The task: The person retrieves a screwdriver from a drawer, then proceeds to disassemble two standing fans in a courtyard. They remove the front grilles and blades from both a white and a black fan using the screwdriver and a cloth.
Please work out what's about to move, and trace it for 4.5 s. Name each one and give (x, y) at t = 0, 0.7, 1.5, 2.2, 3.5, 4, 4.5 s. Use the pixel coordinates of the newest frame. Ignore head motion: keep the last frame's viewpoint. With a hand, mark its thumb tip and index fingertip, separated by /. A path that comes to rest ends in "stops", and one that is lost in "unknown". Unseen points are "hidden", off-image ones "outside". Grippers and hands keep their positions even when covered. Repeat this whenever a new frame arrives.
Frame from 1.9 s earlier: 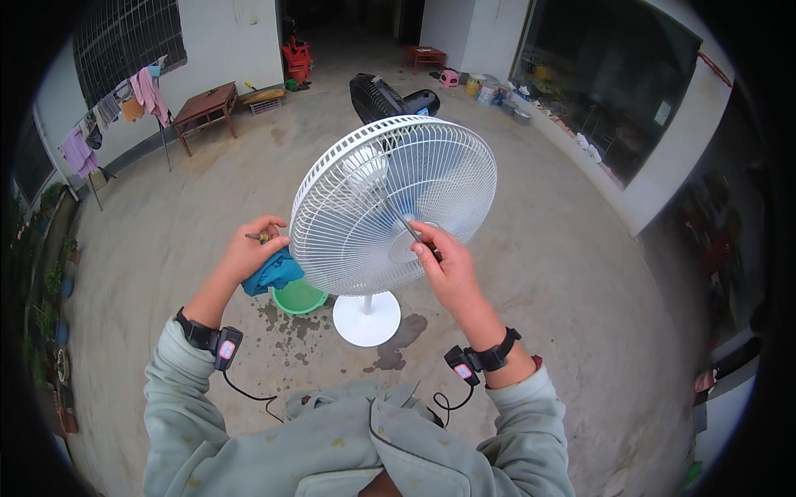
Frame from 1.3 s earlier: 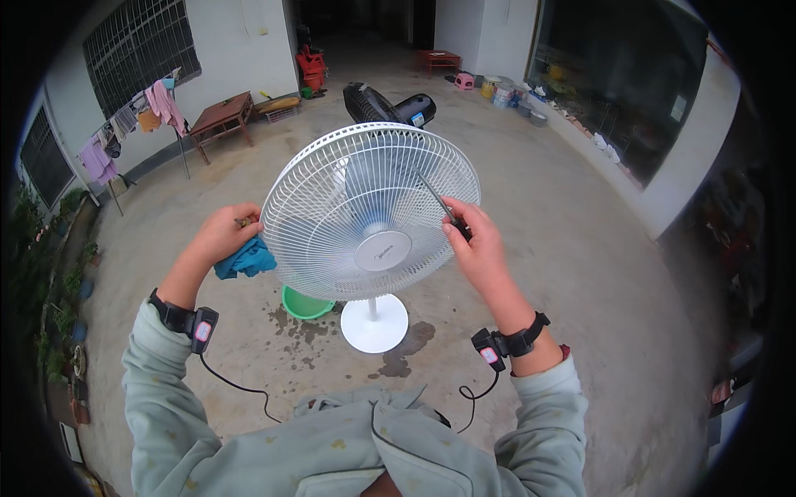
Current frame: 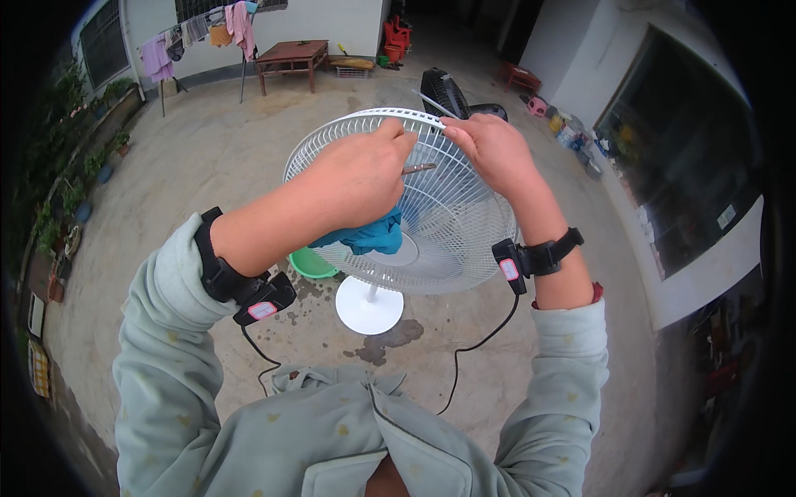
white standing fan: (404, 205) (403, 193) (403, 193) (403, 193) (403, 193) (413, 182) (409, 182)
blue cloth: (367, 235) (340, 250) (238, 346) (248, 372) (319, 186) (382, 180) (387, 186)
black-handled screwdriver: (445, 111) (436, 156) (354, 356) (340, 325) (518, 201) (495, 141) (514, 123)
small yellow-handled screwdriver: (413, 170) (328, 168) (331, 332) (325, 322) stops
left hand: (384, 174)/(404, 140) (361, 173)/(376, 181) (218, 325)/(234, 328) (227, 364)/(243, 366) (348, 136)/(349, 124) (397, 125)/(411, 94) (405, 130)/(407, 95)
right hand: (445, 130)/(445, 125) (420, 205)/(420, 170) (339, 339)/(341, 342) (331, 336)/(338, 330) (518, 227)/(518, 190) (517, 186)/(508, 147) (538, 156)/(519, 123)

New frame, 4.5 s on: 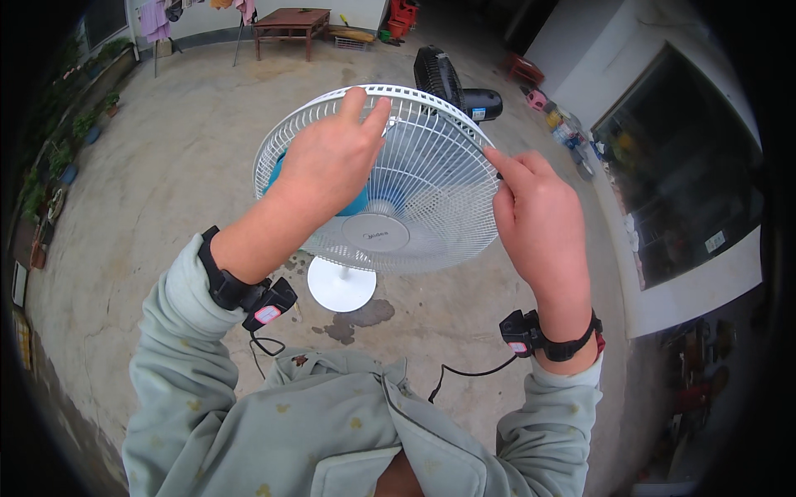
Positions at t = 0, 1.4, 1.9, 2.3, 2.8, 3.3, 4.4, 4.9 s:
white standing fan: (379, 184) (391, 191) stops
blue cloth: (348, 201) (316, 154) (322, 152) (325, 151) (330, 156) (337, 171) (335, 165) (327, 165)
black-handled screwdriver: (488, 152) (483, 145) (474, 140) (463, 152) (478, 167) (471, 130) (469, 159) (461, 155)
left hand: (373, 144)/(378, 108) (402, 100)/(405, 95) (402, 101)/(397, 96) (404, 99)/(409, 99) (408, 107)/(413, 108) (410, 128)/(414, 123) (440, 129)/(419, 109) (437, 126)/(411, 108)
right hand: (507, 190)/(493, 153) (505, 185)/(495, 156) (499, 178)/(488, 147) (461, 212)/(473, 166) (498, 186)/(491, 168) (481, 122)/(504, 115) (479, 182)/(485, 179) (481, 178)/(484, 171)

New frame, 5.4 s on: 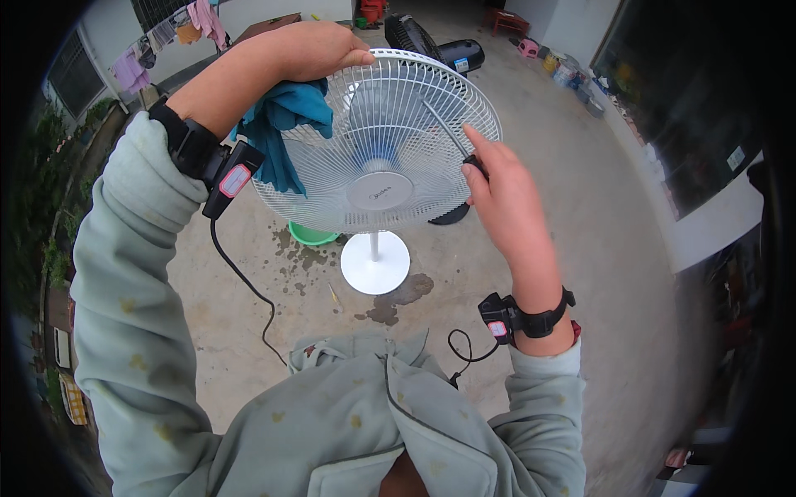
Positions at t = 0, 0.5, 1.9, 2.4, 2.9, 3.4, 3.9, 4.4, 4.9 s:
white standing fan: (378, 147) (391, 146) (371, 143) (374, 153) (388, 152) (420, 174) (428, 174) (364, 155) (414, 148)
blue cloth: (286, 122) (278, 116) (463, 259) (461, 248) (459, 221) (436, 149) (408, 159) (356, 321) (341, 269)
black-handled screwdriver: (458, 143) (552, 154) (479, 138) (478, 135) (480, 134) (481, 138) (475, 137) (496, 137) hidden
left hand: (377, 62)/(365, 54) (366, 57)/(358, 47) (477, 196)/(478, 152) (473, 191)/(459, 141) (469, 167)/(470, 134) (471, 138)/(460, 116) (475, 138)/(460, 114) (350, 269)/(346, 272) (304, 257)/(317, 264)
right hand: (469, 170)/(467, 135) (543, 157)/(528, 153) (479, 150)/(477, 131) (479, 151)/(475, 130) (479, 144)/(473, 120) (473, 148)/(477, 128) (468, 145)/(476, 132) (494, 150)/(492, 140) (540, 151)/(541, 133)

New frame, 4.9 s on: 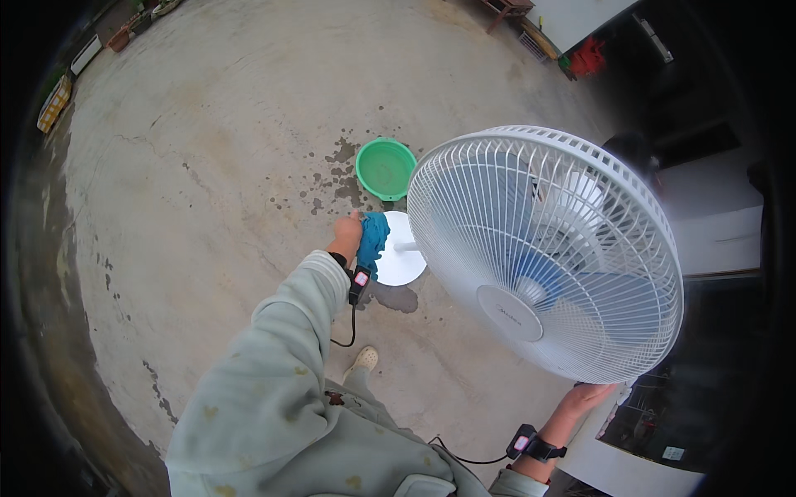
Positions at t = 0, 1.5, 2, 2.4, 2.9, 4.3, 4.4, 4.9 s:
white standing fan: (545, 255) (560, 330) (573, 329) (566, 330) (563, 321) (558, 318) (561, 316) (557, 312)
blue cloth: (372, 242) hidden hidden (385, 208) stops
black-handled screwdriver: hidden (595, 343) (603, 328) (608, 331) (593, 352) (601, 356) (600, 355) (589, 339)
left hand: (356, 207)/(359, 223) (614, 361)/(633, 355) (607, 337)/(612, 323) (612, 330)/(614, 313) (621, 318)/(622, 298) (622, 323)/(624, 303) (623, 323)/(624, 303) (620, 318)/(625, 292)
right hand: (609, 378)/(620, 361) (589, 344)/(601, 337) (596, 328)/(606, 329) (604, 337)/(611, 330) (570, 370)/(593, 356) (594, 376)/(605, 339) (593, 375)/(602, 341) (583, 349)/(599, 323)

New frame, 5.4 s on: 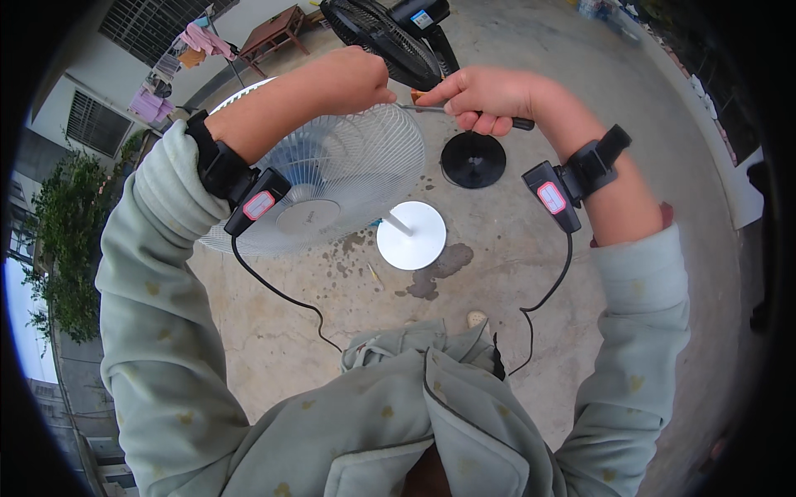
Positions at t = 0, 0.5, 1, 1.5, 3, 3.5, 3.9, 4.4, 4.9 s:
white standing fan: (317, 174) (312, 168) (301, 173) (292, 177) (280, 174) (270, 183) (271, 195) (274, 185) (279, 187)
black-handled screwdriver: (463, 113) (459, 107) (441, 104) (421, 139) (382, 64) (335, 80) (239, 117) (259, 107) (213, 150)
left hand: (386, 99)/(369, 93) (383, 111)/(372, 103) (312, 106)/(310, 90) (286, 121)/(296, 98) (191, 163)/(204, 142) (195, 167)/(205, 144) (196, 167)/(209, 141) (180, 157)/(210, 136) (180, 179)/(213, 157)
right hand: (456, 113)/(417, 103) (452, 114)/(419, 116) (458, 110)/(456, 108) (417, 141)/(444, 134) (382, 78)/(410, 73) (345, 82)/(334, 77) (270, 118)/(232, 116) (276, 122)/(252, 105) (228, 157)/(207, 144)

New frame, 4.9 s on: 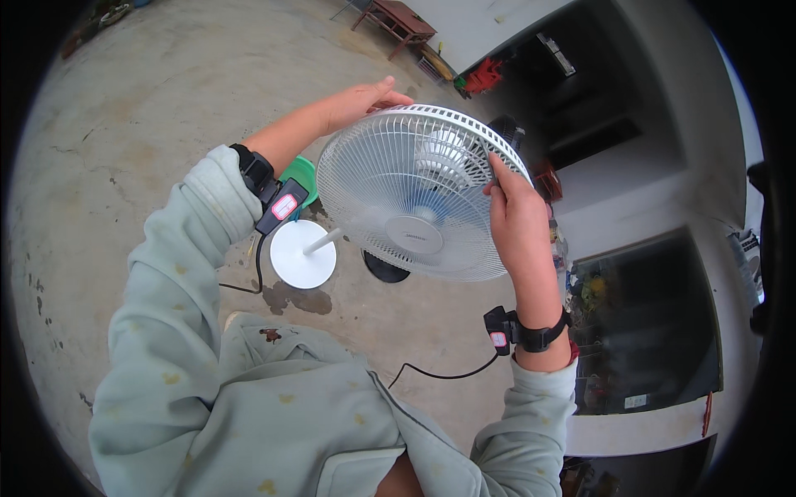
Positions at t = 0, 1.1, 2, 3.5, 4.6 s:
black-handled screwdriver: (491, 168) (421, 140) (514, 246) (504, 230) (501, 267)
left hand: (393, 76)/(413, 105) (396, 129)/(410, 113) (384, 113)/(394, 102) (434, 275)/(431, 254) (421, 271)/(412, 247)
right hand: (495, 190)/(493, 159) (442, 189)/(431, 145) (506, 259)/(518, 236) (495, 236)/(493, 225) (502, 265)/(499, 251)

